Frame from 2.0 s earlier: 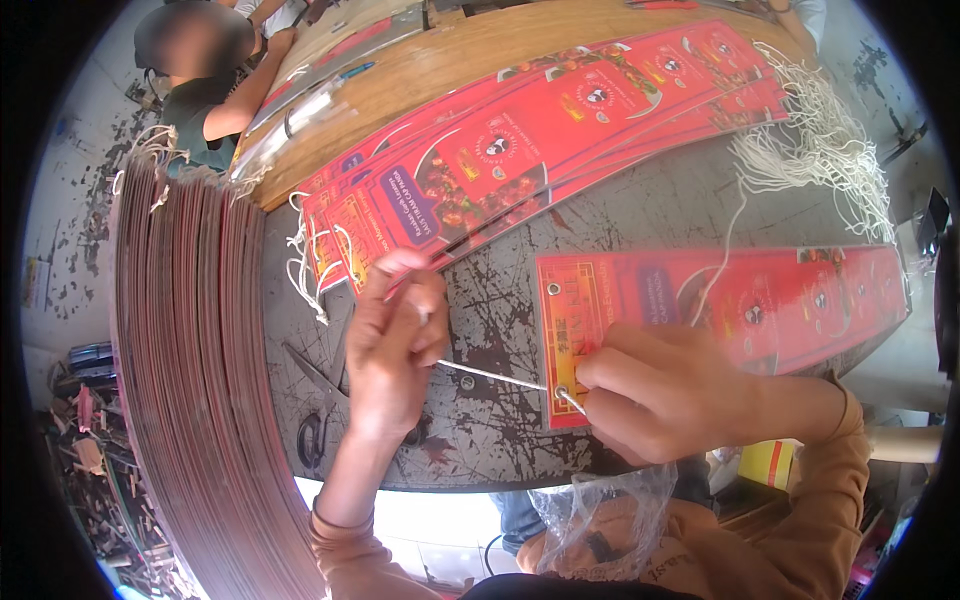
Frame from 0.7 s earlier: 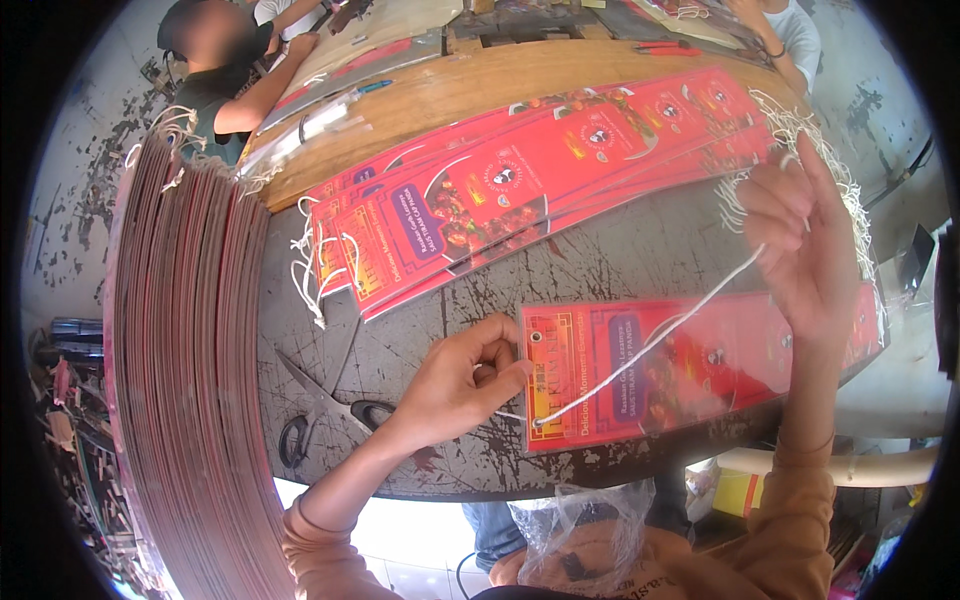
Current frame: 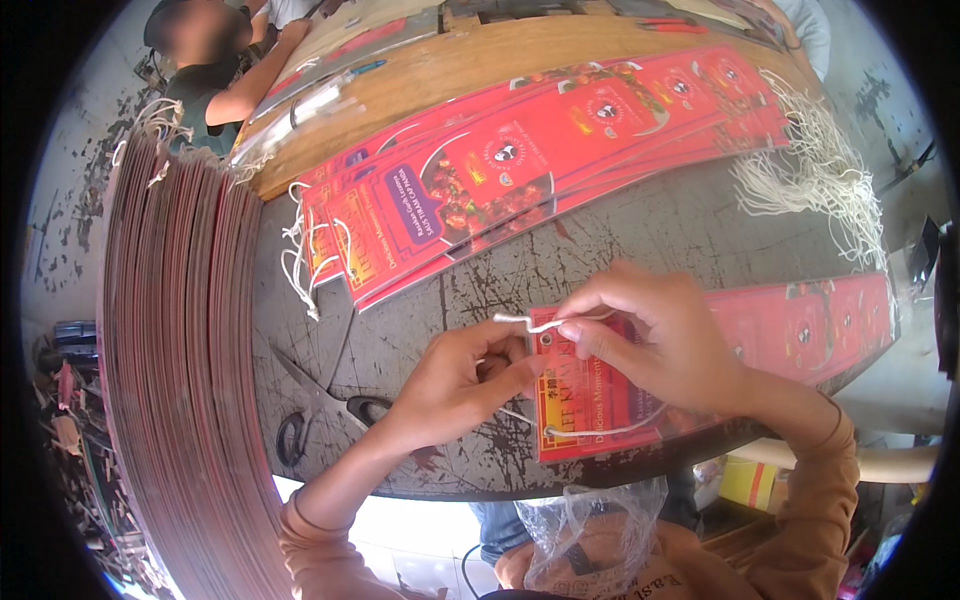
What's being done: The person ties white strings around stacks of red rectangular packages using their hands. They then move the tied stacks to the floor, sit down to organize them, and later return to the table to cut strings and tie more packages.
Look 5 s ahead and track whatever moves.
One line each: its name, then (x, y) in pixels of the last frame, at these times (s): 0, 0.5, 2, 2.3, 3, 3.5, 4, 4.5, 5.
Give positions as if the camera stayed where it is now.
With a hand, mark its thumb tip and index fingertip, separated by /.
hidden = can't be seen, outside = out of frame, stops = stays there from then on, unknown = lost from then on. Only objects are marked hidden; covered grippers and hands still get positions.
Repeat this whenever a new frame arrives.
red rectangular package: (727, 352) (732, 351) (744, 349) (746, 350) (752, 368) (752, 365) (744, 359) (749, 334) (748, 319)
white string: (630, 427) (609, 424) (595, 429) (594, 430) (593, 459) (593, 460) (589, 456) (507, 398) (500, 350)
left hand: (538, 367)/(541, 347) (543, 365)/(541, 353) (539, 360)/(546, 342) (541, 361)/(548, 336) (520, 361)/(543, 355) (526, 368)/(544, 359) (522, 361)/(544, 334) (490, 320)/(497, 313) (473, 333)/(458, 315)
right hand: (579, 330)/(576, 316) (587, 334)/(577, 319) (585, 359)/(574, 329) (583, 362)/(573, 335) (572, 367)/(570, 358) (573, 370)/(568, 358) (546, 400)/(559, 352) (545, 450)/(540, 367) (544, 392)/(542, 319)

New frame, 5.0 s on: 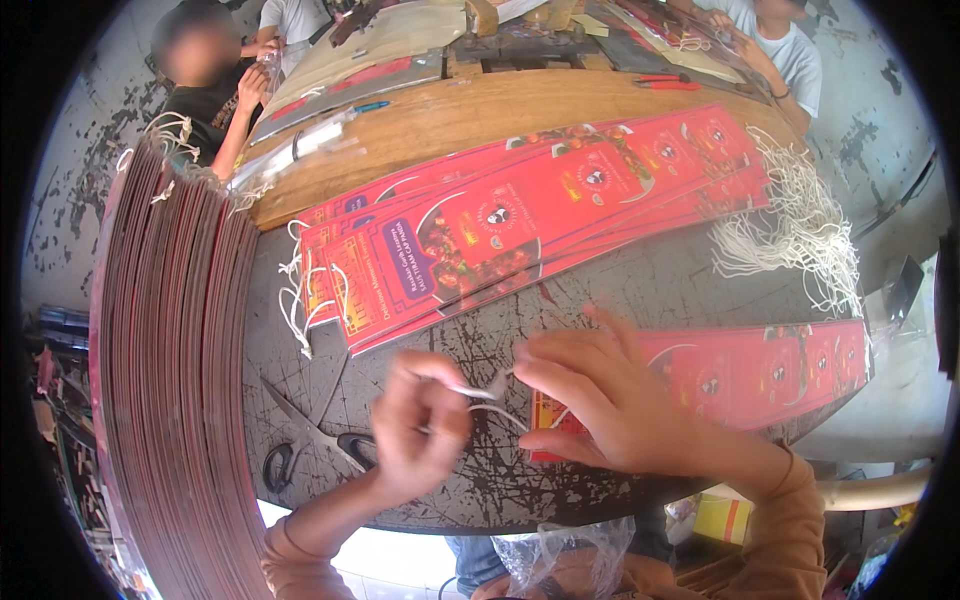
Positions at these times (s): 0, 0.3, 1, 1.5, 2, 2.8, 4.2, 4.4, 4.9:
red rectangular package: (713, 382) (707, 383) (697, 382) (677, 381) (666, 378) (681, 378) (696, 391) stops
white string: (487, 405) (529, 413) (523, 397) (522, 425) (511, 437) (522, 439) (536, 415) (542, 411) (522, 405)
left hand: (463, 388)/(451, 372) (518, 426)/(518, 404) (490, 416)/(508, 374) (464, 420)/(541, 358) (388, 513)/(497, 349) (448, 525)/(520, 379) (518, 432)/(522, 413) (513, 422)/(528, 403) (507, 408)/(521, 393)
right hand: (524, 442)/(526, 379) (532, 427)/(530, 396) (542, 406)/(533, 388) (526, 449)/(536, 433) (523, 456)/(535, 438) (537, 452)/(539, 439) (541, 415)/(548, 405) (544, 400)/(548, 386) (532, 412)/(532, 391)

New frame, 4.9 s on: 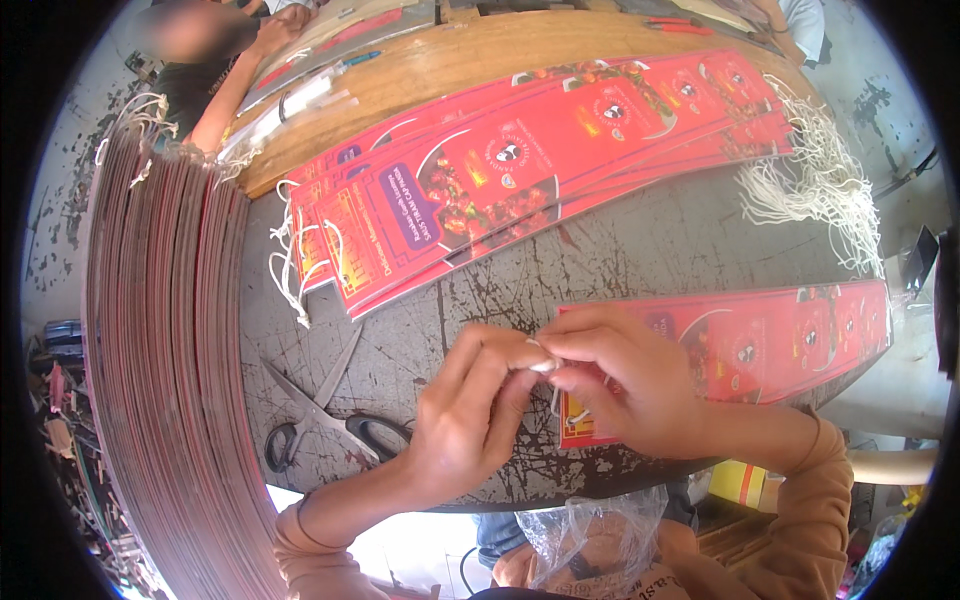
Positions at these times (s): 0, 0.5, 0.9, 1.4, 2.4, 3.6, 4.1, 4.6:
red rectangular package: (735, 351) (734, 355) (735, 356) (735, 355) (746, 354) (541, 160) (535, 160) (512, 151)
white string: (545, 366) (551, 380) (551, 363) (537, 365) (499, 363) (284, 298) hidden hidden
stack of red packages: (550, 157) (550, 157) (550, 157) (550, 157) (550, 157) (550, 157) (548, 180) (532, 171)
left hand: (527, 369)/(543, 352) (533, 382)/(533, 341) (537, 370)/(537, 347) (514, 357)/(505, 341) (489, 363)/(474, 350) (315, 266)/(291, 255) (511, 320)/(518, 284) (516, 321)/(521, 274)
right hand: (555, 373)/(556, 349) (562, 393)/(554, 375) (559, 383)/(548, 366) (561, 365)/(545, 344) (583, 358)/(576, 303) (557, 131)/(535, 71) (533, 145)/(520, 79) (518, 142)/(531, 85)

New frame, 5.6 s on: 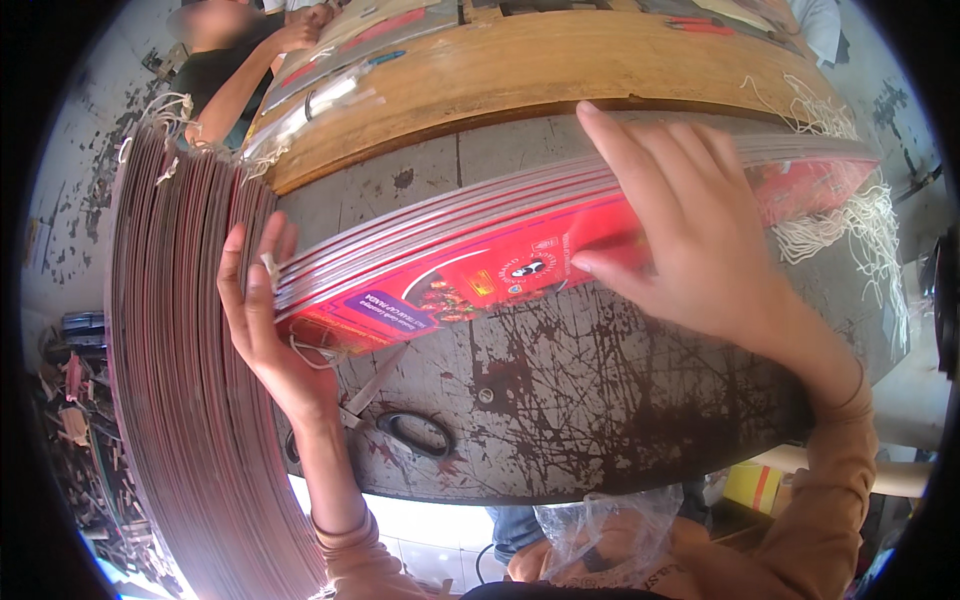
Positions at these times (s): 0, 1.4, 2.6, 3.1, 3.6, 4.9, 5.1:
stack of red packages: (570, 232) (598, 238) (590, 244) (587, 247) (557, 237) (487, 200) (496, 191)
left hand: (246, 270)/(246, 226) (280, 281)/(281, 268) (278, 282)/(270, 262) (277, 280)/(271, 258) (274, 255)/(277, 236) (244, 341)/(221, 308) (256, 343)/(237, 306)
right hand: (604, 248)/(594, 112) (666, 295)/(667, 229) (658, 290)/(664, 218) (657, 277)/(661, 208) (656, 231)/(649, 161) (633, 147)/(575, 65) (772, 74)/(758, 24)

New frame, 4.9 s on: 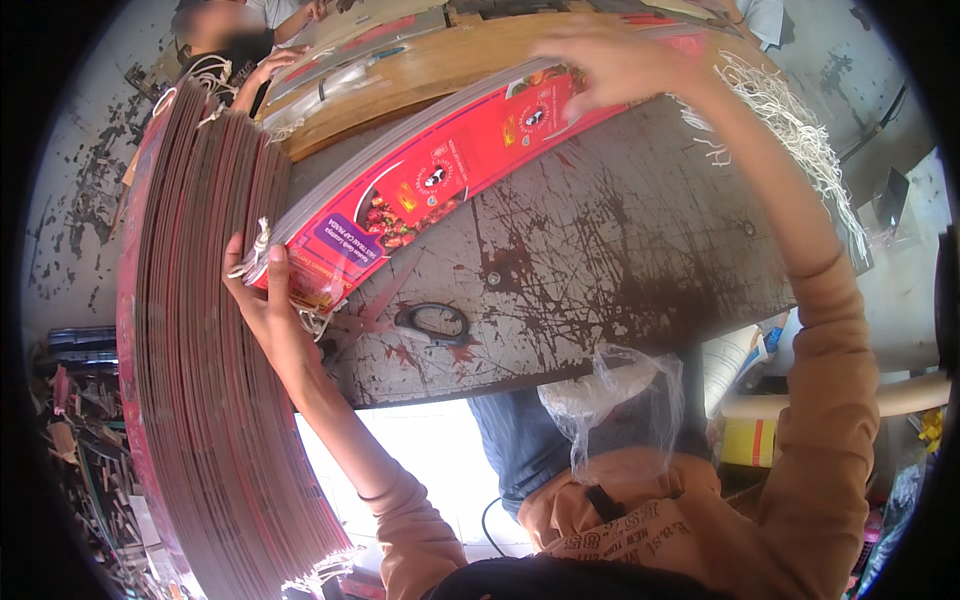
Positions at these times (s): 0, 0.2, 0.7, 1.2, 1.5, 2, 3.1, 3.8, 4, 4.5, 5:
stack of red packages: (480, 142) (484, 142) (470, 142) (456, 115) (452, 131) (454, 130) (451, 114) (447, 126) (446, 129) (454, 127) (459, 135)
left hand: (277, 245)/(248, 234) (287, 248)/(261, 235) (299, 274)/(254, 259) (279, 224)/(249, 207) (273, 229)/(251, 214) (253, 238)/(241, 229) (248, 238)/(237, 232) unknown
right hand: (585, 99)/(540, 47) (695, 44)/(682, 8) (694, 70)/(680, 52) (676, 62)/(656, 46) (669, 63)/(655, 47) (662, 70)/(656, 44) (659, 44)/(659, 14) (651, 93)/(665, 93) (678, 106)/(684, 102) (669, 45)/(667, 17) (657, 56)/(651, 28)

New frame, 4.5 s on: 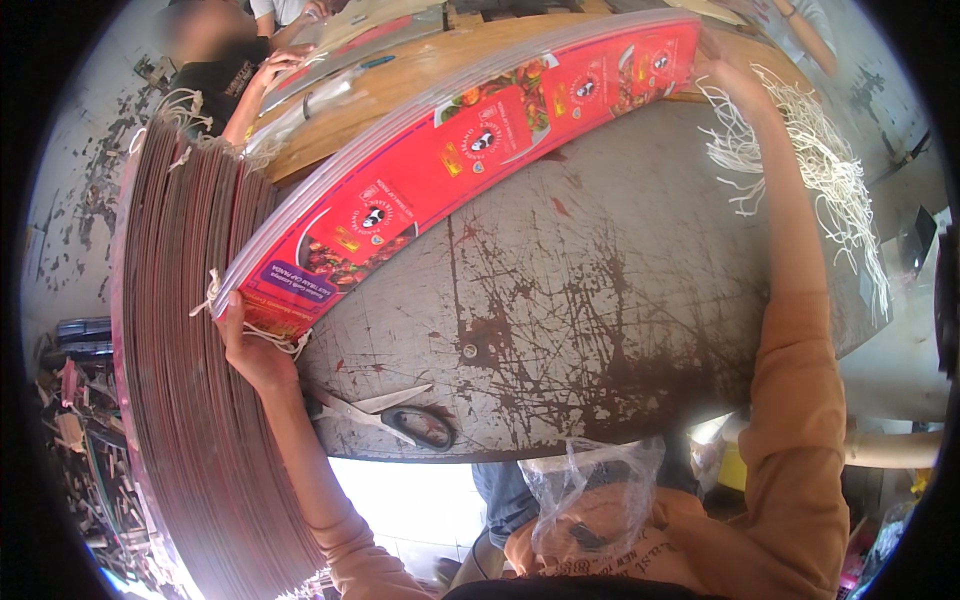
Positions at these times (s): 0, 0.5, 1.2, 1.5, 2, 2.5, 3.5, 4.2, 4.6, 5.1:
stack of red packages: (442, 157) (450, 164) (443, 162) (456, 141) (102, 387) (106, 387) (138, 390) (129, 389) stops
left hand: (234, 294)/(231, 272) (282, 301)/(255, 279) (300, 303)/(275, 281) (279, 338)/(254, 323) outside outside outside outside/(267, 592) (407, 560)/(396, 546) (479, 492)/(450, 470)
right hand: (697, 58)/(695, 24) (682, 70)/(676, 36) (676, 75)/(673, 41) (718, 40)/(721, 9) outside (131, 107)/(128, 102) (139, 114)/(154, 102) (291, 176)/(291, 140) (670, 308)/(672, 271) (751, 335)/(750, 334)

